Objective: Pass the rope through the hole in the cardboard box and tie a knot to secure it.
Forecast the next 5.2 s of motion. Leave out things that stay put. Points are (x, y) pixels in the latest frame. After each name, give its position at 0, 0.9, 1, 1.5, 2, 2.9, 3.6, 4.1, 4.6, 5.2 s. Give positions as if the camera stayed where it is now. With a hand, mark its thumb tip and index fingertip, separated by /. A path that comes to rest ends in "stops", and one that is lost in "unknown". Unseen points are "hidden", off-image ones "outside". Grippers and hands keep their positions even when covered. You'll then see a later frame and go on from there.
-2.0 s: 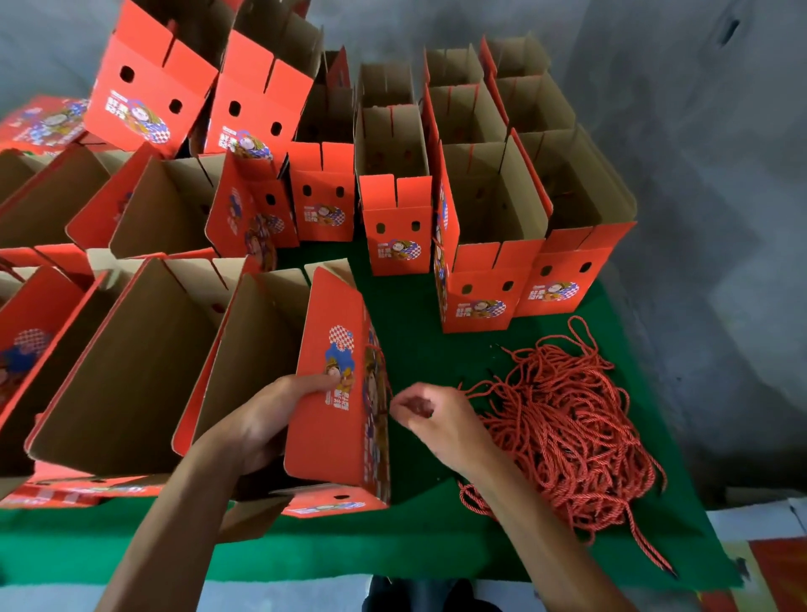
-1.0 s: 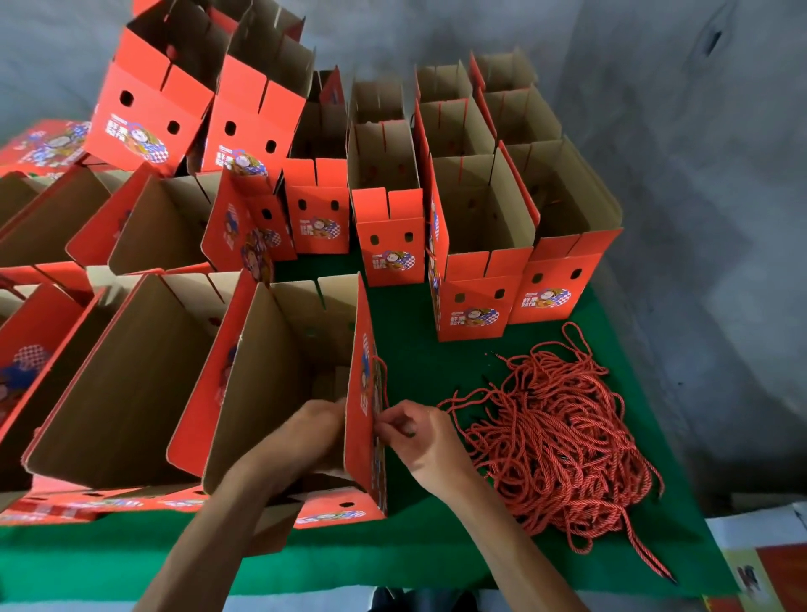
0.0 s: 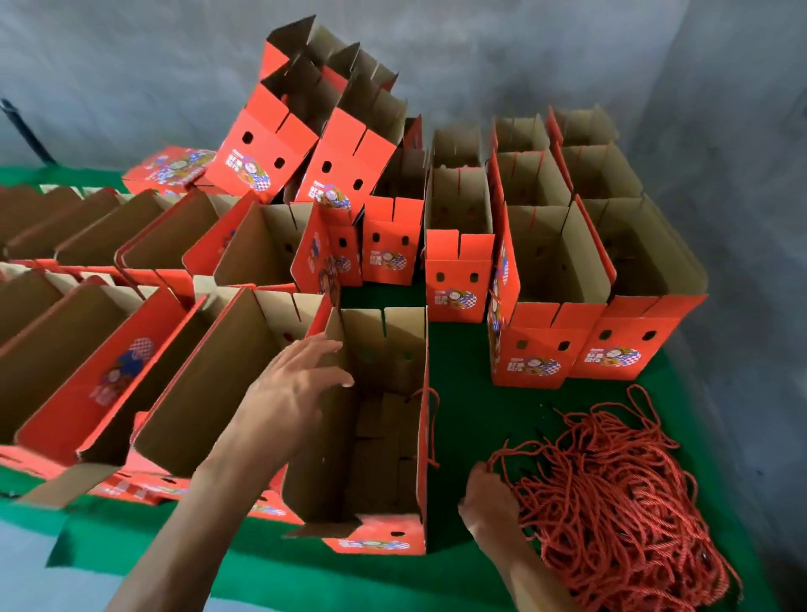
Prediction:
red cardboard fruit box: (366, 429) (458, 424) (459, 415) (418, 467) (375, 472) (364, 458) stops
short red rope: (494, 459) (583, 450) (584, 450) (501, 442) (486, 433) (502, 460) (515, 457) (509, 455) (496, 457) (491, 466)
left hand: (311, 400)/(351, 381) (436, 382)/(444, 379) (447, 381)/(461, 378) (467, 399)/(473, 388) (461, 403)/(457, 379) (429, 403)/(435, 430) (402, 419)/(415, 434) unknown
right hand: (468, 497)/(476, 479) (584, 451)/(591, 442) (589, 448)/(599, 438) (503, 431)/(505, 425) (462, 424)/(457, 411) (430, 446)/(436, 449) (450, 432)/(443, 431) (445, 422)/(432, 427) (441, 450)/(442, 467) (502, 451)/(502, 451)

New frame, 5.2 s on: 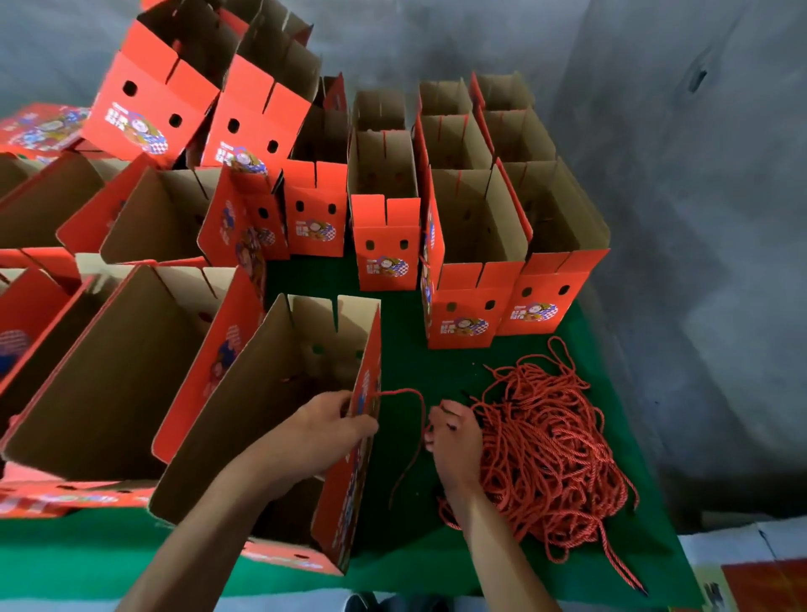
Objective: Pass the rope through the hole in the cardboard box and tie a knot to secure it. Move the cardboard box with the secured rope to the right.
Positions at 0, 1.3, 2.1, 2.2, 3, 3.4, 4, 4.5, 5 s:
red cardboard fruit box: (288, 429) (282, 421) (291, 420) (294, 423) (291, 419) (339, 392) (368, 300) (381, 270) (379, 242)
short red rope: (420, 423) (375, 432) (380, 408) (385, 404) (379, 394) hidden hidden hidden hidden
left hand: (382, 414)/(380, 408) (315, 376)/(328, 400) (334, 367)/(360, 416) (349, 385)/(363, 433) (351, 429)/(351, 408) (423, 381)/(421, 389) (413, 283)/(413, 306) (395, 300)/(368, 269) (330, 264)/(306, 223)
right hand: (436, 409)/(436, 409) (355, 457)/(352, 449) (363, 445)/(360, 456) (367, 449)/(365, 457) (376, 429)/(364, 444) (399, 400)/(390, 395) (388, 357)/(394, 378) (365, 366)/(371, 341) (362, 329)/(367, 285)

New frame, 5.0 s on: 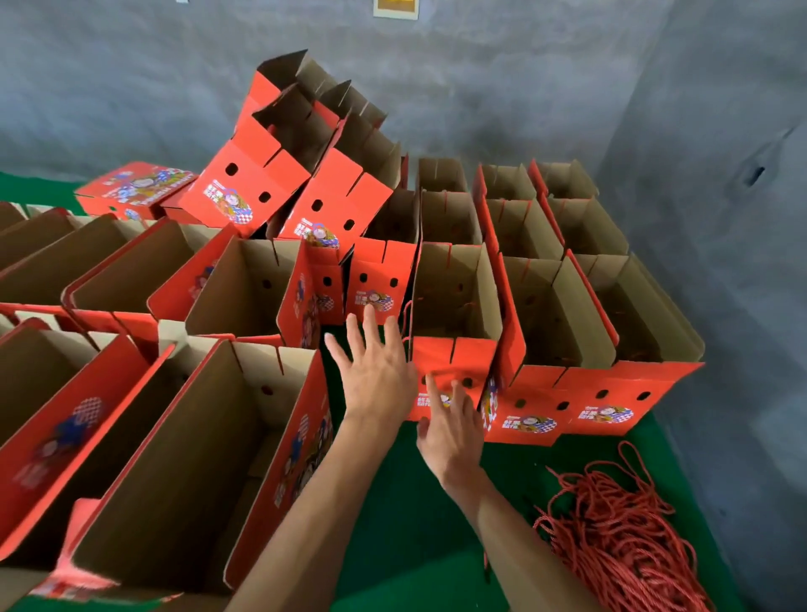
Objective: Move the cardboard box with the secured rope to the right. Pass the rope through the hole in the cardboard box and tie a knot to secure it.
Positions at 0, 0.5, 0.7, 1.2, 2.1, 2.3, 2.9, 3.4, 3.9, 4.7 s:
red cardboard fruit box: (208, 469) (224, 476) (258, 479) (346, 543) (359, 544) (361, 545) (375, 543) (368, 530) (370, 535) (363, 524)
short red rope: hidden hidden hidden (500, 521) (435, 468) (437, 468) (437, 463) (432, 463) (460, 485) (450, 495)
left hand: (408, 357)/(387, 312) (334, 408)/(326, 386) (369, 412)/(358, 385) (441, 433)/(433, 434) (420, 451)/(419, 463) (426, 449)/(421, 464) (450, 425)/(437, 450) (438, 478)/(433, 486) (429, 455)/(426, 486) (421, 519)/(412, 526)
right hand: (424, 420)/(433, 372) (452, 483)/(462, 459) (468, 544)/(490, 496) (501, 573)/(495, 569) (446, 481)/(440, 489) (447, 479)/(440, 489) (444, 480)/(450, 498) (437, 478)/(433, 480) (461, 518)/(468, 548) (449, 550)/(452, 548)

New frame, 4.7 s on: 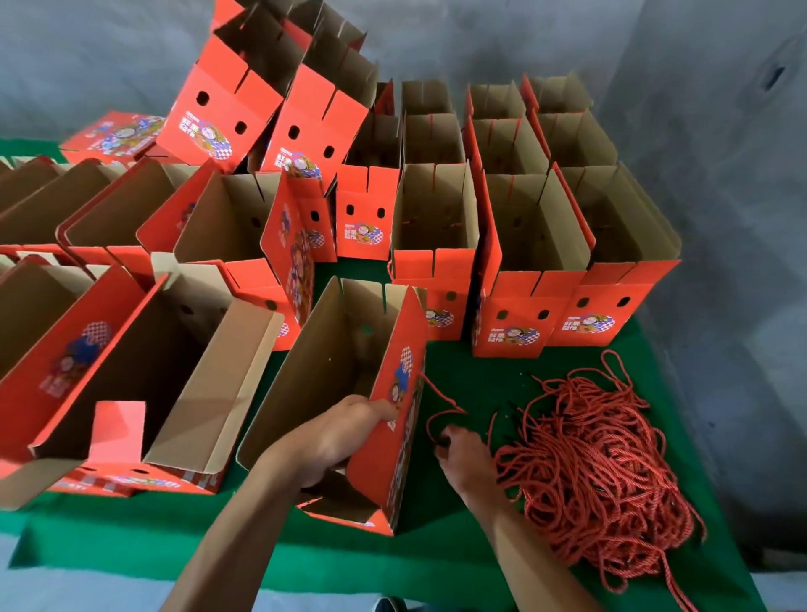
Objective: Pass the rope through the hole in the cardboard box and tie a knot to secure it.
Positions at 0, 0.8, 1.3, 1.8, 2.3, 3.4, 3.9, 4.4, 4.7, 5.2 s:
red cardboard fruit box: (343, 401) (326, 397) (326, 393) (324, 397) (332, 396) (417, 379) (420, 371) (429, 380) (413, 378) (350, 398)
short red rope: (444, 408) (409, 424) (417, 398) (411, 390) (413, 378) (475, 370) hidden hidden hidden hidden
left hand: (399, 402)/(394, 412) (356, 390)/(363, 397) (381, 432)/(378, 445) (376, 454)/(378, 444) (396, 382)/(407, 384) (417, 239)/(422, 233) (367, 306)/(409, 296) (377, 374)/(349, 345) (403, 391)/(380, 378) (426, 323)/(425, 332)
right hand: (438, 445)/(441, 444) (384, 431)/(386, 435) (386, 430)/(384, 446) (385, 426)/(381, 444) (397, 402)/(393, 413) (484, 434)/(489, 433) (472, 386)/(473, 383) (508, 379)/(501, 375) (514, 373)/(506, 371) (446, 366)/(444, 364)

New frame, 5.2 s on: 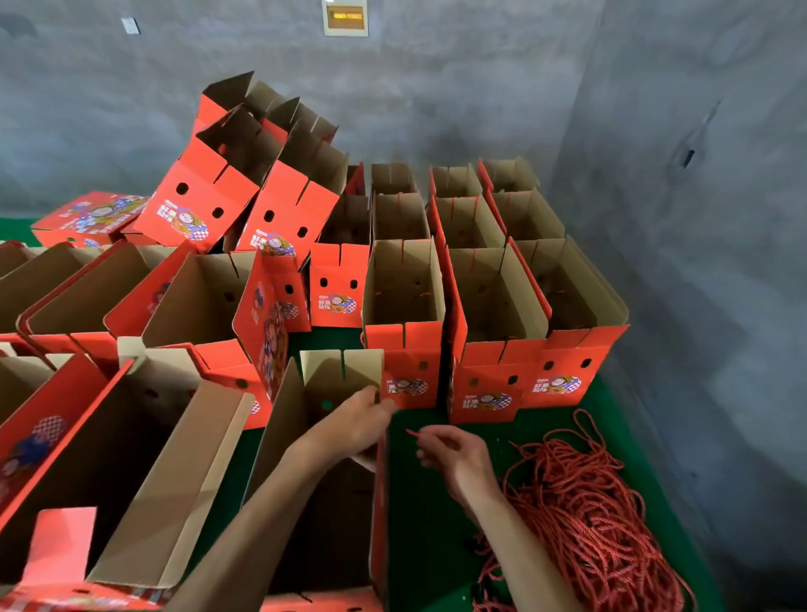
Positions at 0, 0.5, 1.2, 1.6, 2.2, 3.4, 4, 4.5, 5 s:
red cardboard fruit box: (322, 486) (307, 485) (305, 479) (310, 481) (328, 479) (321, 480) (320, 483) (319, 487) (311, 481)
short red rope: (416, 434) (386, 427) (374, 419) (386, 433) (451, 434) (412, 495) (416, 478) (410, 485) (387, 472)
left hand: (397, 400)/(397, 409) (331, 410)/(337, 418) (335, 363)/(357, 412) (381, 440)/(369, 443) (387, 400)/(402, 439) (371, 469)/(373, 499) (378, 464)/(379, 493) (377, 510)/(381, 534) (367, 489)/(355, 501)
right hand: (421, 440)/(418, 438) (386, 424)/(384, 427) (373, 424)/(371, 434) (379, 441)/(373, 444) (460, 444)/(449, 456) (391, 544)/(400, 553) (397, 527)/(394, 530) (393, 520)/(387, 538) (382, 517)/(368, 510)

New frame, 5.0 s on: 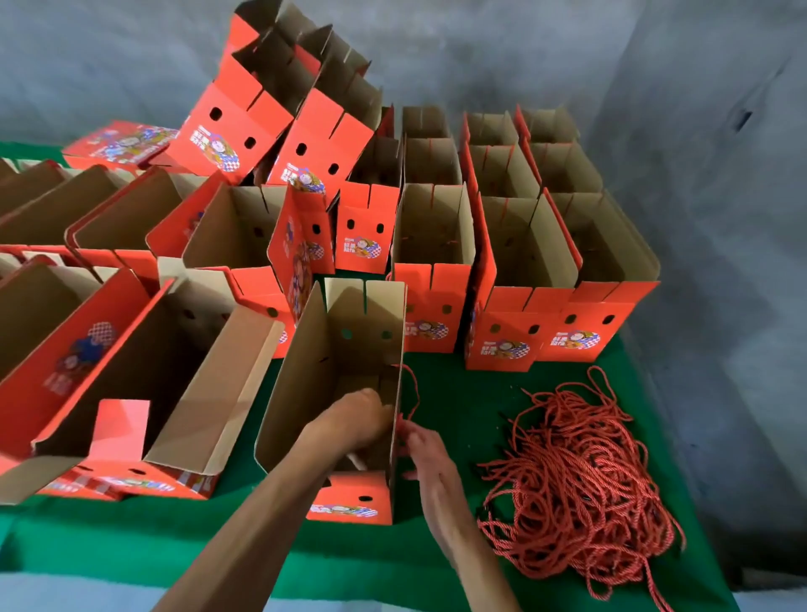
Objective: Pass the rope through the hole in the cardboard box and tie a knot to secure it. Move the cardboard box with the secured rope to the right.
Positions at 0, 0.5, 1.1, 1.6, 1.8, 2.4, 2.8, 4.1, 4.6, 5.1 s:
red cardboard fruit box: (340, 397) (335, 358) (355, 330) (424, 164) (538, 118) (649, 163) (632, 178) stops
red cardboard fruit box: (368, 206) (368, 206) (368, 206) (368, 206) (368, 206) (368, 206) (368, 206) (361, 201) (357, 241) (349, 312)
short red rope: (415, 391) hidden hidden hidden (462, 71) (462, 71) hidden hidden hidden hidden
left hand: (392, 409)/(379, 420) (372, 376)/(373, 396) (389, 320)/(379, 321) (535, 169)/(505, 179) (653, 140)/(606, 152) (763, 134)/(767, 132) (639, 130)/(670, 88) (352, 164)/(364, 154) (364, 202)/(371, 207) (391, 277)/(390, 288)
right hand: (405, 433)/(391, 428) (376, 427)/(380, 416) (325, 460)/(340, 391) (378, 308)/(392, 268) (474, 246)/(482, 214) (636, 224)/(648, 198) (579, 216)/(579, 197) (365, 200)/(367, 207) (347, 265)/(352, 260) (330, 321)/(333, 306)

